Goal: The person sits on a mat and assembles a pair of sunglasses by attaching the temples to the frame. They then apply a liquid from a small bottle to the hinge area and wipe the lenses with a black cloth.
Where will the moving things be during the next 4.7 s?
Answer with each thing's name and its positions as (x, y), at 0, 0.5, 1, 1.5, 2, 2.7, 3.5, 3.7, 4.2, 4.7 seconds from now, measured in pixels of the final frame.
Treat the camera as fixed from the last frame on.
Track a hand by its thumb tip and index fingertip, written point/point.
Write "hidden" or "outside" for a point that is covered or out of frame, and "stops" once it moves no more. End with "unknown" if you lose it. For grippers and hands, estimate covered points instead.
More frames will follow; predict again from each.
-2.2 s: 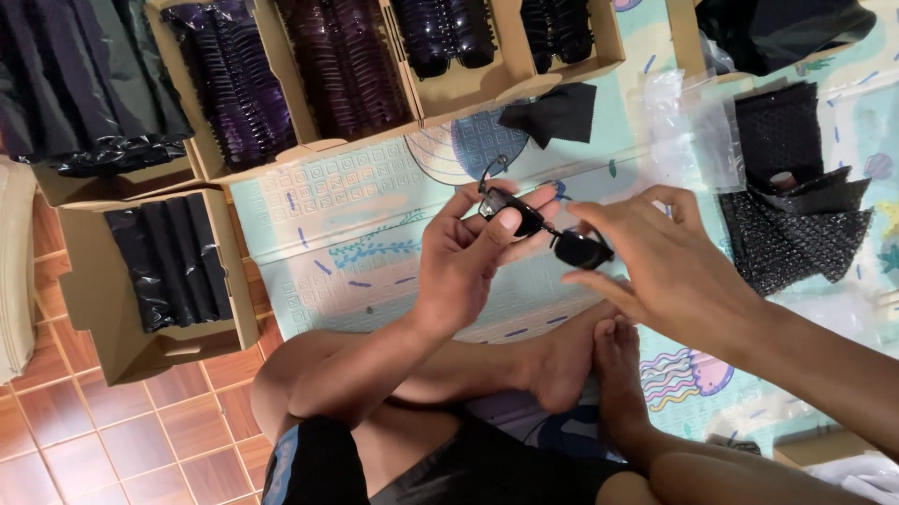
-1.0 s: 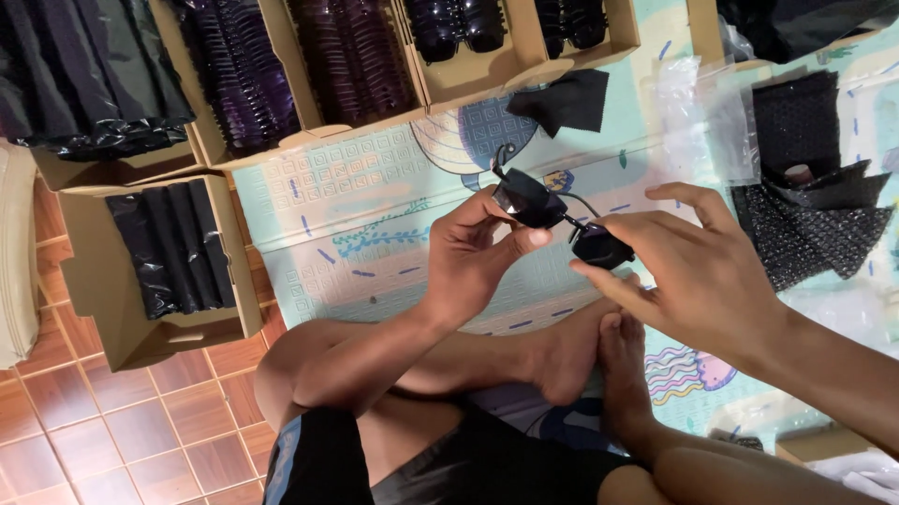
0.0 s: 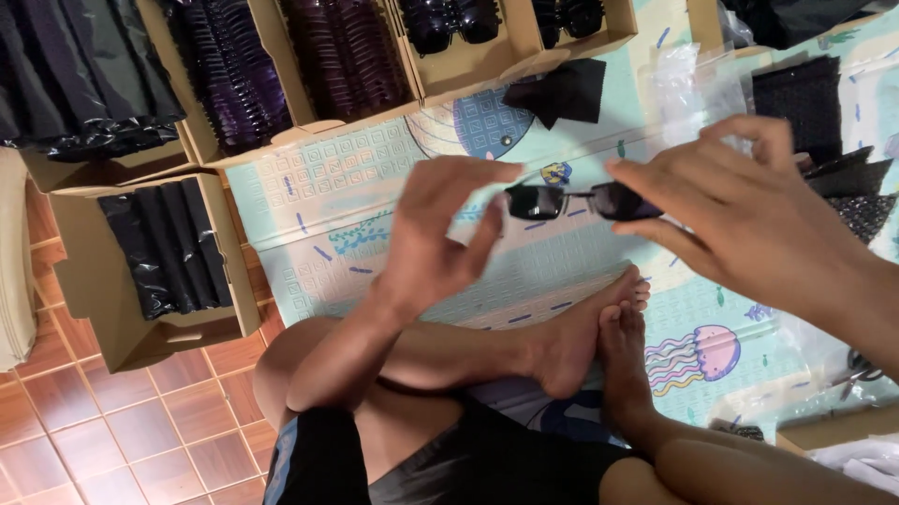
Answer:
black sunglasses: (577, 201) (558, 228) (570, 231) (538, 197) (543, 205) (562, 159) (527, 205) (506, 171) (610, 239) (592, 241)
left hand: (499, 199)/(517, 173) (553, 242)/(549, 234) (549, 226)/(560, 216) (538, 202)/(550, 192) (549, 218)/(525, 132) (469, 195)/(479, 188) (502, 190)/(489, 186) (522, 205)/(513, 202) (581, 281)/(580, 263) (576, 278)/(590, 265)
right hand: (627, 241)/(610, 170) (612, 240)/(586, 194) (619, 230)/(589, 225) (663, 170)/(623, 168) (628, 202)/(606, 201) (648, 201)/(629, 199) (633, 236)/(683, 136) (681, 182)/(664, 158) (656, 159)/(631, 183) (640, 171)/(606, 169)

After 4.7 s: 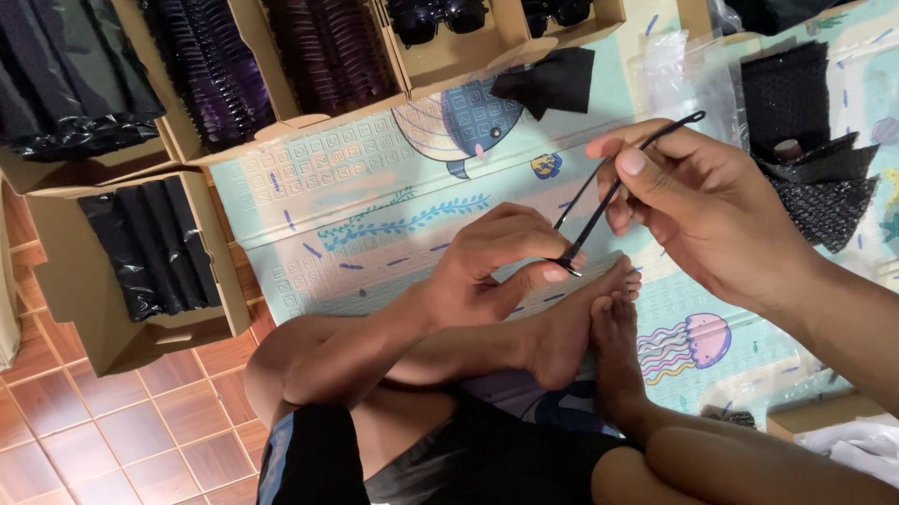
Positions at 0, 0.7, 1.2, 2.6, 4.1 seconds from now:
black sunglasses: (579, 236) (568, 190) (559, 185) (571, 297) (553, 305)
left hand: (564, 273)/(577, 260) (563, 251)/(585, 230) (561, 245)/(576, 221) (573, 260)/(577, 229) (563, 249)/(576, 248)
right hand: (626, 163)/(593, 162) (603, 196)/(620, 115) (589, 201)/(609, 117) (591, 229)/(573, 215) (602, 227)/(582, 234)

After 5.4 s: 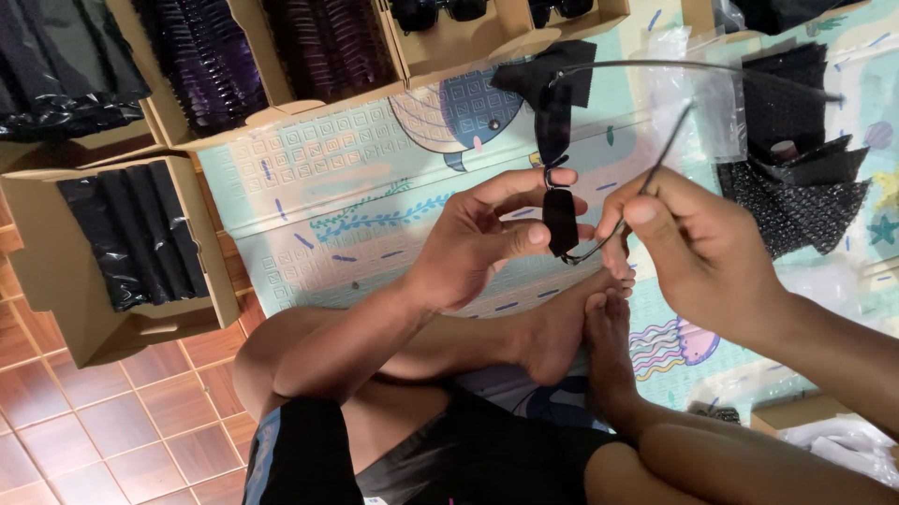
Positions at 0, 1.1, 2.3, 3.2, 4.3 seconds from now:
black sunglasses: (559, 175) (511, 152) (495, 126) (488, 130) (491, 158)
left hand: (550, 233)/(565, 180) (539, 205)/(524, 165) (496, 177)/(501, 126) (499, 191)/(488, 145) (527, 216)/(500, 186)
right hand: (636, 209)/(605, 234) (558, 234)/(571, 198) (642, 182)/(633, 161) (634, 191)/(629, 154) (604, 191)/(577, 198)

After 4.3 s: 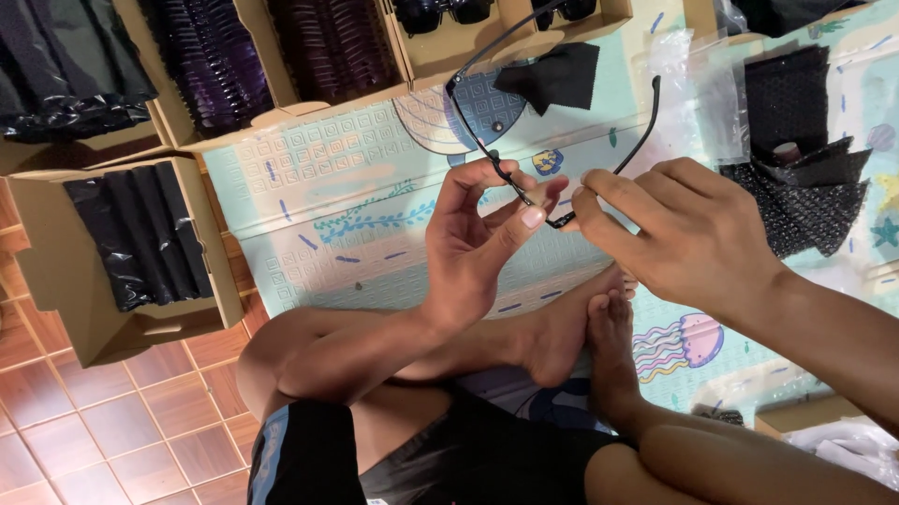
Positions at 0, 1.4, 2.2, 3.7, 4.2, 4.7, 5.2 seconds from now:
black sunglasses: (499, 159) (529, 214) (549, 173) (557, 238) (562, 243) (574, 255) (568, 247)
left hand: (535, 217)/(509, 187) (541, 228)/(537, 211) (507, 181)/(540, 215) (557, 239)/(568, 171) (564, 238)/(574, 185) (585, 255)/(581, 210) (579, 246)/(556, 219)
right hand: (612, 192)/(584, 199) (584, 241)/(586, 186) (601, 228)/(596, 169) (619, 172)/(591, 202) (577, 228)/(590, 242) (573, 225)/(591, 234) (566, 220)/(580, 228)

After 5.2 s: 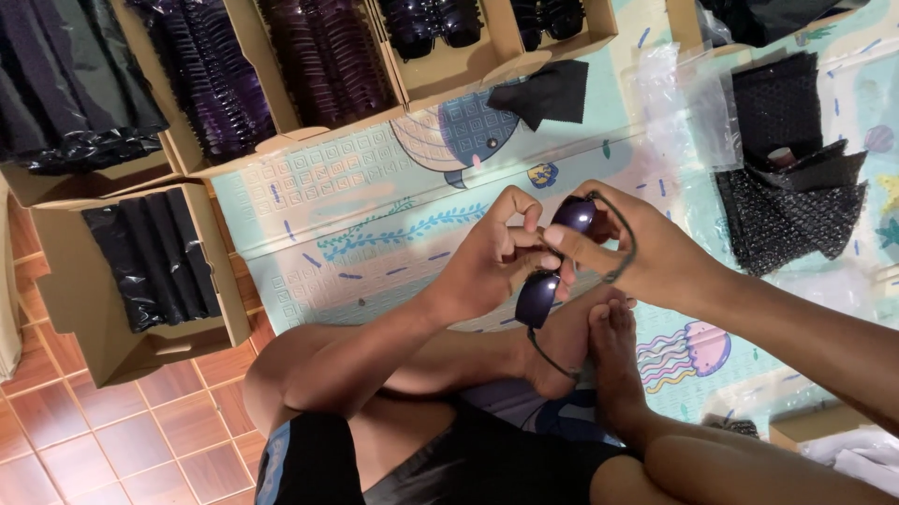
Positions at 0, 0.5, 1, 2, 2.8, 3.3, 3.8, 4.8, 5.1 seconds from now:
black sunglasses: (553, 260) (553, 263) (552, 258) (539, 256) (536, 232) (539, 225) (552, 232) (510, 197) (546, 250)
left hand: (563, 258)/(539, 232) (567, 261)/(547, 237) (562, 259)/(541, 235) (540, 257)/(511, 236) (539, 231)/(523, 160) (540, 221)/(512, 163) (551, 232)/(535, 190) (510, 211)/(474, 181) (525, 290)/(526, 249)
right hand: (550, 233)/(565, 241) (573, 193)/(564, 245) (550, 247)/(558, 252) (567, 245)/(546, 246) (573, 259)/(556, 253) (561, 224)/(547, 249) (563, 221)/(552, 275) (586, 242)/(549, 248) (568, 216)/(544, 224)

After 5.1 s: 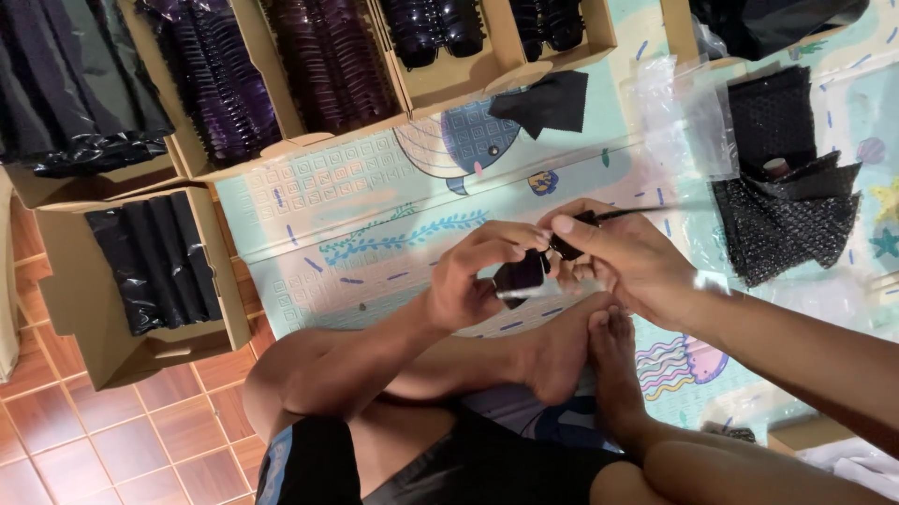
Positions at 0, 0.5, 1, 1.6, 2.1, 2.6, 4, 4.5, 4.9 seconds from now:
black sunglasses: (545, 257) (533, 236) (518, 223) (527, 234) (541, 245) (545, 239) (550, 223) (553, 224) (559, 219)
left hand: (524, 296)/(526, 255) (525, 251)/(506, 233) (496, 247)/(479, 214) (514, 249)/(490, 231) (513, 274)/(512, 257) (544, 264)/(538, 234) (551, 233)/(542, 234) (532, 227)/(554, 221) (534, 233)/(552, 219)
right hand: (567, 223)/(543, 231) (559, 255)/(557, 206) (590, 227)/(558, 204) (555, 270)/(558, 219) (556, 246)/(542, 233) (582, 227)/(565, 228) (555, 249)/(556, 242) (570, 237)/(578, 236) (574, 236)/(581, 232)

